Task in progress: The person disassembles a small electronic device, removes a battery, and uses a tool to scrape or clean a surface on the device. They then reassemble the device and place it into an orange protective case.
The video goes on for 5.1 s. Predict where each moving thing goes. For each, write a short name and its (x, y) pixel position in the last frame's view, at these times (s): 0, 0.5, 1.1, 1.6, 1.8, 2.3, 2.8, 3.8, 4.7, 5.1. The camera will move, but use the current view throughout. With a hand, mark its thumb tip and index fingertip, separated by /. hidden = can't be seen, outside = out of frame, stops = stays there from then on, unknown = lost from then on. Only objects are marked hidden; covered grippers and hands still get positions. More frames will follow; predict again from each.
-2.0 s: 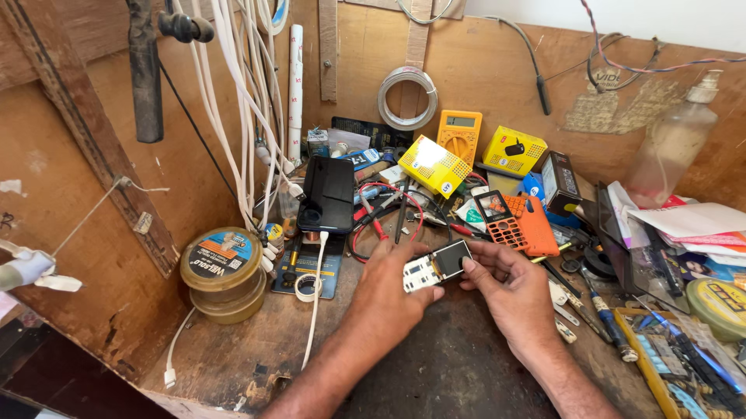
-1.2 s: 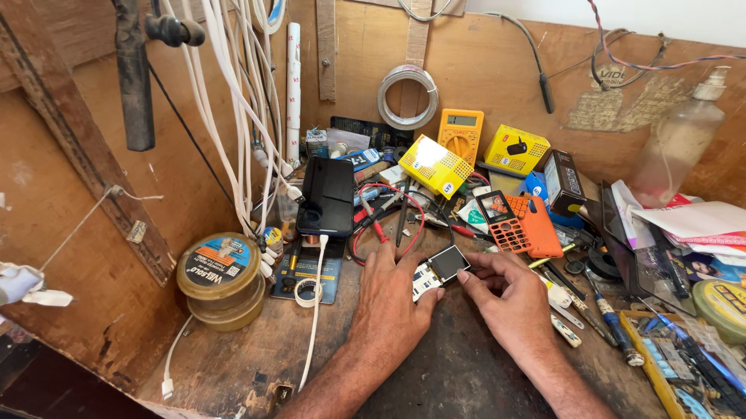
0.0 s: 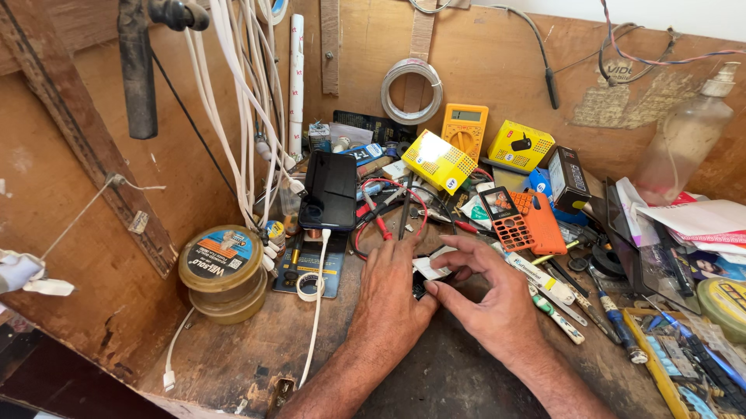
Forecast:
opened keypad phone body with screen: (434, 270) (439, 269) (439, 270) (439, 272) (442, 271) stops
silver metal tweezers: (559, 303) (559, 303) (559, 303) (559, 303) (559, 303) (559, 303) (526, 277) (509, 265) (485, 275) (487, 276)
left hand: (427, 294)/(413, 236) (432, 293)/(418, 226) (423, 294)/(422, 231) (422, 295)/(423, 234) (419, 291)/(426, 235) (424, 292)/(430, 237) (431, 292)/(433, 243) (420, 291)/(426, 244) stops
right hand: (432, 291)/(444, 239) (467, 262)/(468, 241) (453, 258)/(451, 247) (453, 271)/(445, 255) (465, 243)/(461, 232) (586, 267)/(592, 269) (532, 284)/(539, 282) (495, 272)/(498, 244) (481, 281)/(483, 260) (479, 280)/(477, 261)

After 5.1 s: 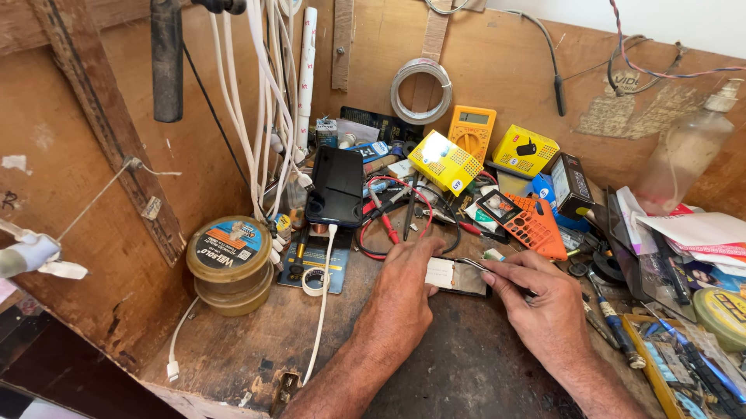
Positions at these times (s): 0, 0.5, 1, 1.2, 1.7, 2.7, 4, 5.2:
silver metal tweezers: (500, 277) (497, 278) (521, 276) (524, 276) (520, 276) (510, 275) (510, 275) (536, 265)
right hand: (488, 281)/(487, 263) (487, 280)/(485, 264) (512, 274)/(517, 261) (511, 273)/(517, 259) (471, 257)/(474, 251) (471, 265)/(473, 235) (543, 254)/(536, 230) (541, 262)/(546, 256)

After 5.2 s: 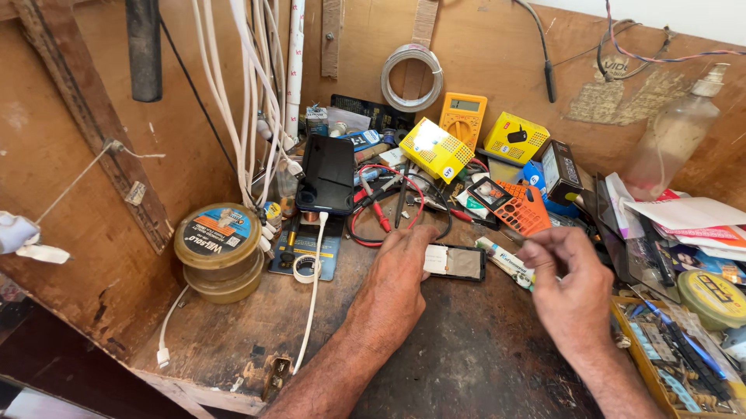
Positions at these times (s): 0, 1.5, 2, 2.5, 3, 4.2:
silver metal tweezers: (527, 247) (480, 256) (479, 257) (488, 256) (534, 267) (555, 287)
long black tweezers: (578, 306) (578, 306) (578, 306) hidden hidden (557, 272)
left hand: (414, 273)/(434, 232) (406, 275)/(432, 231) (406, 273)/(433, 231) (405, 276)/(432, 232) (407, 274)/(434, 233) (437, 279)/(440, 234)
right hand: (531, 245)/(536, 239) (475, 260)/(474, 247) (472, 259)/(472, 247) (480, 256)/(480, 243) (522, 270)/(528, 261) (557, 263)/(563, 261)

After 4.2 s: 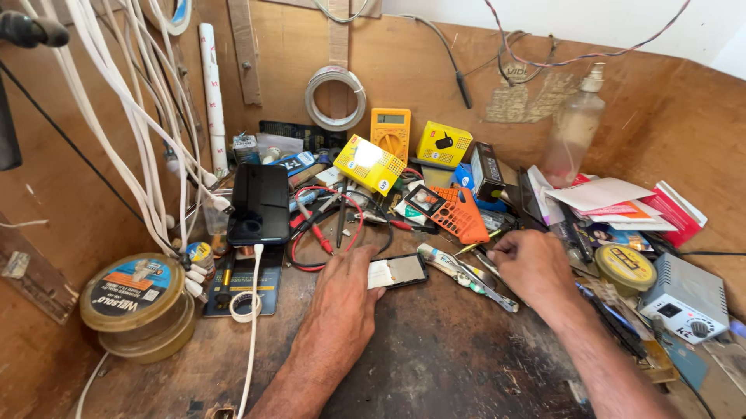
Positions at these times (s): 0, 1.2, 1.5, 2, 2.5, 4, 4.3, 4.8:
long black tweezers: (490, 264) (497, 235) (465, 250) (491, 261) (450, 242) (441, 262) (440, 261) (432, 271)
left hand: (377, 292)/(373, 248) (379, 291)/(370, 246) (407, 274)/(401, 240) (427, 283)/(431, 269) (372, 286)/(357, 239) (357, 288)/(361, 243) (353, 291)/(360, 246) (352, 293)/(360, 253)
right hand: (492, 255)/(498, 252) (525, 229)/(526, 218) (502, 248)/(499, 232) (454, 278)/(449, 262) (421, 250)/(418, 239) (412, 265)/(414, 257) (413, 267)/(413, 256) (407, 275)/(405, 259)

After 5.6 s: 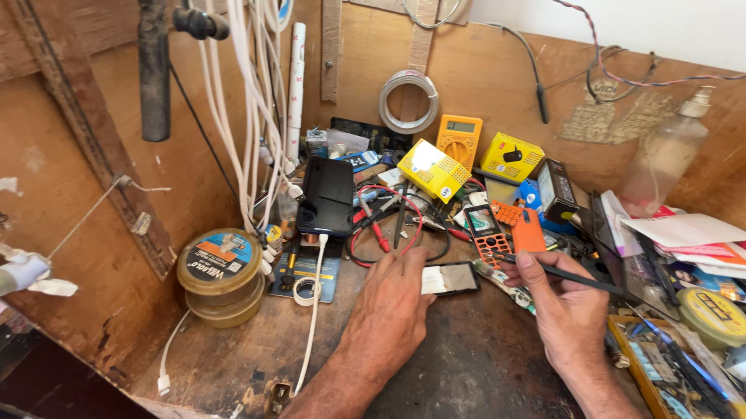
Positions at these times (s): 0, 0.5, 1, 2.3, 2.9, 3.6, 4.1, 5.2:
opened keypad phone body with screen: (445, 278) (443, 280) (441, 283) (439, 279) (430, 280) (438, 265) (446, 274) (441, 283)
long black tweezers: (559, 274) (566, 267) (545, 250) (545, 267) stops
left hand: (429, 299)/(424, 259) (432, 305)/(423, 260) (436, 304)/(424, 255) (434, 303)/(425, 250) (433, 303)/(421, 248) (440, 294)/(417, 240) (422, 240)/(424, 236) (440, 262)/(439, 252)
right hand: (524, 258)/(518, 259) (548, 251)/(535, 260) (526, 266)/(554, 293) (458, 301)/(462, 267) (450, 304)/(447, 266) (503, 257)/(496, 245) (465, 251)/(458, 238) (449, 255)/(448, 248)

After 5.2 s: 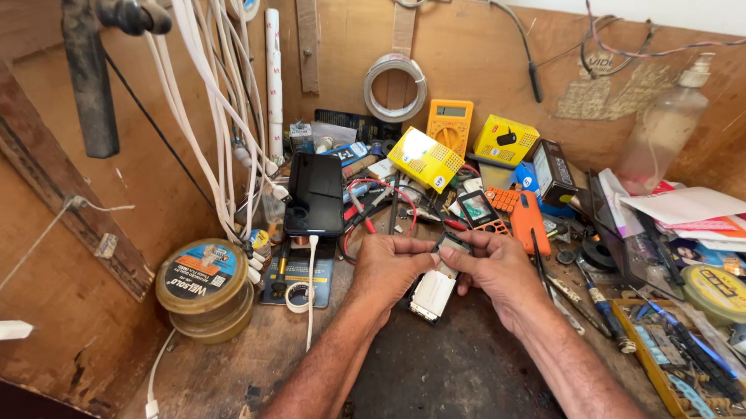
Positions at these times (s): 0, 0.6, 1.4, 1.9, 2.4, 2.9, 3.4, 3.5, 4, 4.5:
opened keypad phone body with screen: (438, 280) (437, 277) (439, 279) (438, 271) (438, 274) (444, 260) (446, 261) (447, 263) (448, 263) (454, 272)
left hand: (436, 259)/(434, 249) (437, 253)/(437, 243) (436, 250)/(429, 235) (436, 234)/(429, 221) (441, 223)/(433, 225) (440, 237)/(440, 220) (440, 239)/(438, 221) (440, 240)/(438, 223) (439, 233)/(441, 229) (442, 237)/(443, 236)
right hand: (445, 252)/(443, 244) (465, 243)/(452, 245) (454, 249)/(447, 240) (454, 252)/(448, 249) (451, 251)/(448, 248) (464, 244)/(459, 241) (457, 239)/(456, 238) (455, 241)/(455, 240) (457, 244)/(457, 240) (452, 240)/(451, 233)

